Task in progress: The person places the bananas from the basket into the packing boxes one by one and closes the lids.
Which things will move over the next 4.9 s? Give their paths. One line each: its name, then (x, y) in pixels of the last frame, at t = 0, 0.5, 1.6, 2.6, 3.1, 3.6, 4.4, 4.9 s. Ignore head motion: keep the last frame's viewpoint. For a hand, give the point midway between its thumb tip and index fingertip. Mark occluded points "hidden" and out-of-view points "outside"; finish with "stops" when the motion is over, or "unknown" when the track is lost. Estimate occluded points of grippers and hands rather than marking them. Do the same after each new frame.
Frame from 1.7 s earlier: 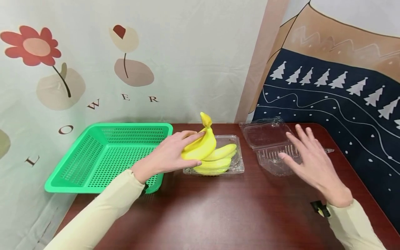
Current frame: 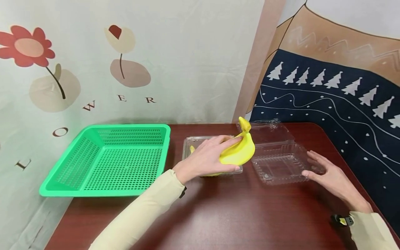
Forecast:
bunch of yellow bananas: (241, 151) (260, 154) (293, 161) (284, 166) (282, 164) (281, 171) stops
left hand: (235, 153) (255, 158) (288, 165) (284, 167) (280, 162) (280, 164) (272, 165) (266, 151)
right hand: (301, 162) (294, 169) (293, 168) (291, 169) (291, 170) (291, 171) (294, 175) (300, 167)

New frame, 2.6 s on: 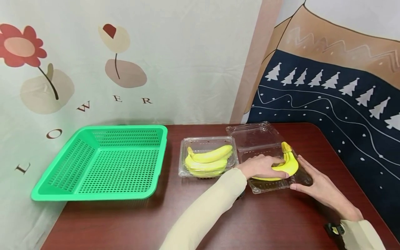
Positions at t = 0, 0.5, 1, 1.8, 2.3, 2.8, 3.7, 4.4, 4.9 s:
bunch of yellow bananas: (283, 167) (280, 165) (279, 172) stops
clear plastic clamshell box: (269, 157) (268, 157) (269, 158) (270, 159) (275, 159) (275, 159) (275, 159) (279, 159) (280, 156)
left hand: (282, 169) (278, 163) (278, 165) (270, 166) (264, 153) (260, 145) (253, 140) (248, 141) (248, 135)
right hand: (289, 170) (289, 171) (289, 172) (293, 176) (298, 168) (292, 147) (291, 145) (291, 144) (299, 138)

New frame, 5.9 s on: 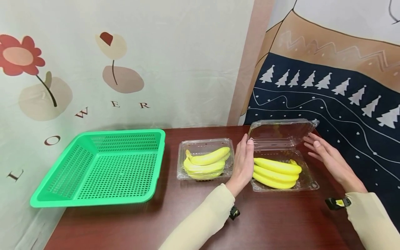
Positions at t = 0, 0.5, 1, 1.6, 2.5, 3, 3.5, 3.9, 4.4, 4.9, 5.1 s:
clear plastic clamshell box: (280, 160) (281, 163) (281, 165) stops
left hand: (244, 137) (247, 143) (249, 148) (249, 155) (253, 166) (255, 170) (254, 174) stops
right hand: (305, 139) (310, 142) (314, 147) (315, 154) unknown

